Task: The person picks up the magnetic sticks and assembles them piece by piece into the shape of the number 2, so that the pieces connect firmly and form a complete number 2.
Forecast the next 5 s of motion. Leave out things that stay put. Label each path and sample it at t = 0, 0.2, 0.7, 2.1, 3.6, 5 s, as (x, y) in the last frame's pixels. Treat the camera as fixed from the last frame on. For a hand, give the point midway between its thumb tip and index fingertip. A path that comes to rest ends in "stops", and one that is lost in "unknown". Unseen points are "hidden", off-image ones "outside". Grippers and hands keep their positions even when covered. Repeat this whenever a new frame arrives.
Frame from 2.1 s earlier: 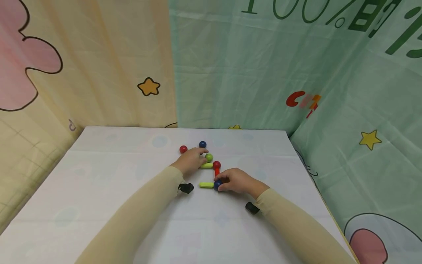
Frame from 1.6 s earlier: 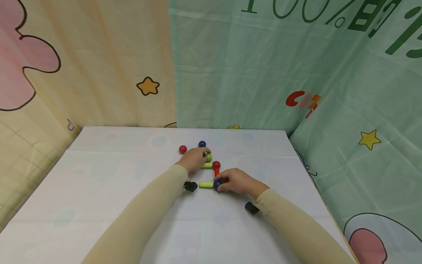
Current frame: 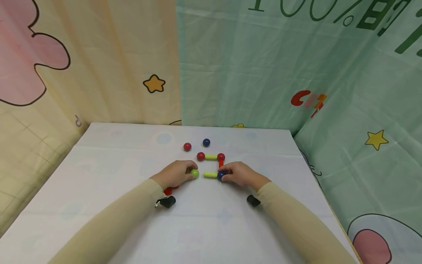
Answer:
red magnetic stick: (175, 187) hidden hidden hidden (171, 185) (191, 179)
left hand: (194, 175) (196, 174) (198, 174) (199, 175) (169, 187) (191, 178)

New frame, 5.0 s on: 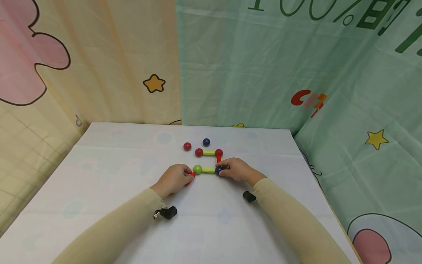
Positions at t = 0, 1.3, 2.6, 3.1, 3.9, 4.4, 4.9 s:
red magnetic ball: (187, 146) (187, 146) (187, 146) (187, 146) (188, 146) (186, 148) (181, 152)
left hand: (191, 178) (196, 180) (194, 179) (180, 158) (186, 148) (186, 149) (180, 153)

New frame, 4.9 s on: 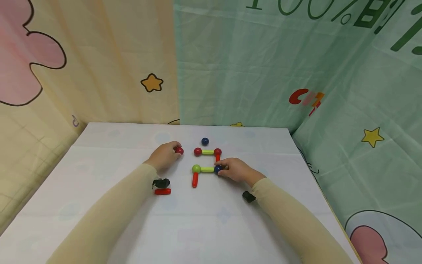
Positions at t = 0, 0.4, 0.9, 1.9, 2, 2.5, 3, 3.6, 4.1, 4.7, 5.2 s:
red magnetic ball: (179, 151) (175, 159) (177, 176) (184, 187) (185, 189) (189, 190) (195, 190) stops
left hand: (179, 152) (175, 161) (176, 179) (183, 189) (184, 190) (188, 192) (194, 192) stops
right hand: (215, 170) (211, 165) (195, 168) (195, 169) (195, 169) (195, 169) (195, 169) (195, 169) (195, 169) (199, 168) (214, 171)

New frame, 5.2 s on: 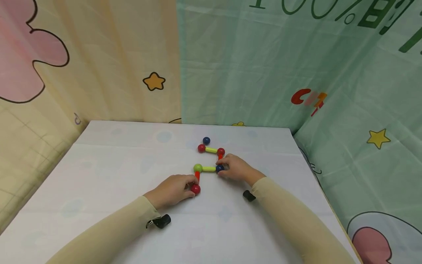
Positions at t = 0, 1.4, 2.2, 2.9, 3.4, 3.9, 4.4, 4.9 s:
red magnetic stick: hidden hidden (165, 189) (169, 185) (187, 182) (206, 183) (209, 188) (209, 189)
left hand: (195, 192) (192, 188) (166, 192) (170, 188) (188, 184) (207, 186) (212, 190) (211, 192)

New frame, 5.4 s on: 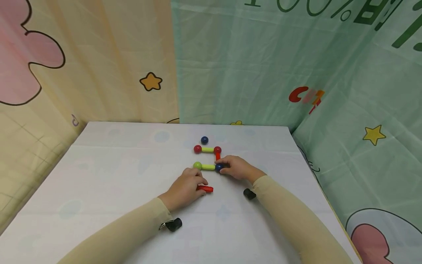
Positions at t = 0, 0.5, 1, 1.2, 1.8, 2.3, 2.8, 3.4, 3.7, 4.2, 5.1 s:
green magnetic ball: (198, 166) (198, 166) (198, 166) (198, 166) (198, 166) (198, 166) (198, 166) (195, 163) (195, 160) (195, 156) (196, 154)
red magnetic stick: (195, 175) (195, 175) (195, 175) (195, 175) (195, 175) (195, 175) (195, 175) (194, 170) (194, 167) (194, 163) (195, 161)
red magnetic ball: (194, 187) (194, 187) (194, 187) (194, 187) (194, 187) (194, 187) (194, 187) (193, 182) (193, 178) (194, 173) (195, 171)
red magnetic stick: (206, 189) (207, 190) (206, 189) (206, 189) (206, 189) (206, 189) (206, 189) (205, 184) (205, 180) (204, 175) (206, 173)
blue magnetic ball: (204, 140) (204, 140) (204, 140) (204, 140) (204, 140) (204, 141) (207, 139) (230, 147) (232, 153) (229, 163) (217, 173)
magnetic stick and ball assembly: (218, 156) (218, 156) (218, 156) (218, 156) (218, 156) (218, 156) (218, 156) (216, 155) (216, 153) (215, 150) (215, 147)
left hand: (205, 190) (201, 192) (201, 192) (200, 192) (201, 192) (200, 192) (200, 191) (200, 186) (200, 183) (199, 178) (200, 175)
right hand: (216, 169) (216, 169) (216, 168) (216, 160) (204, 140) (203, 140) (206, 140) (229, 147) (230, 152) (227, 164) (214, 174)

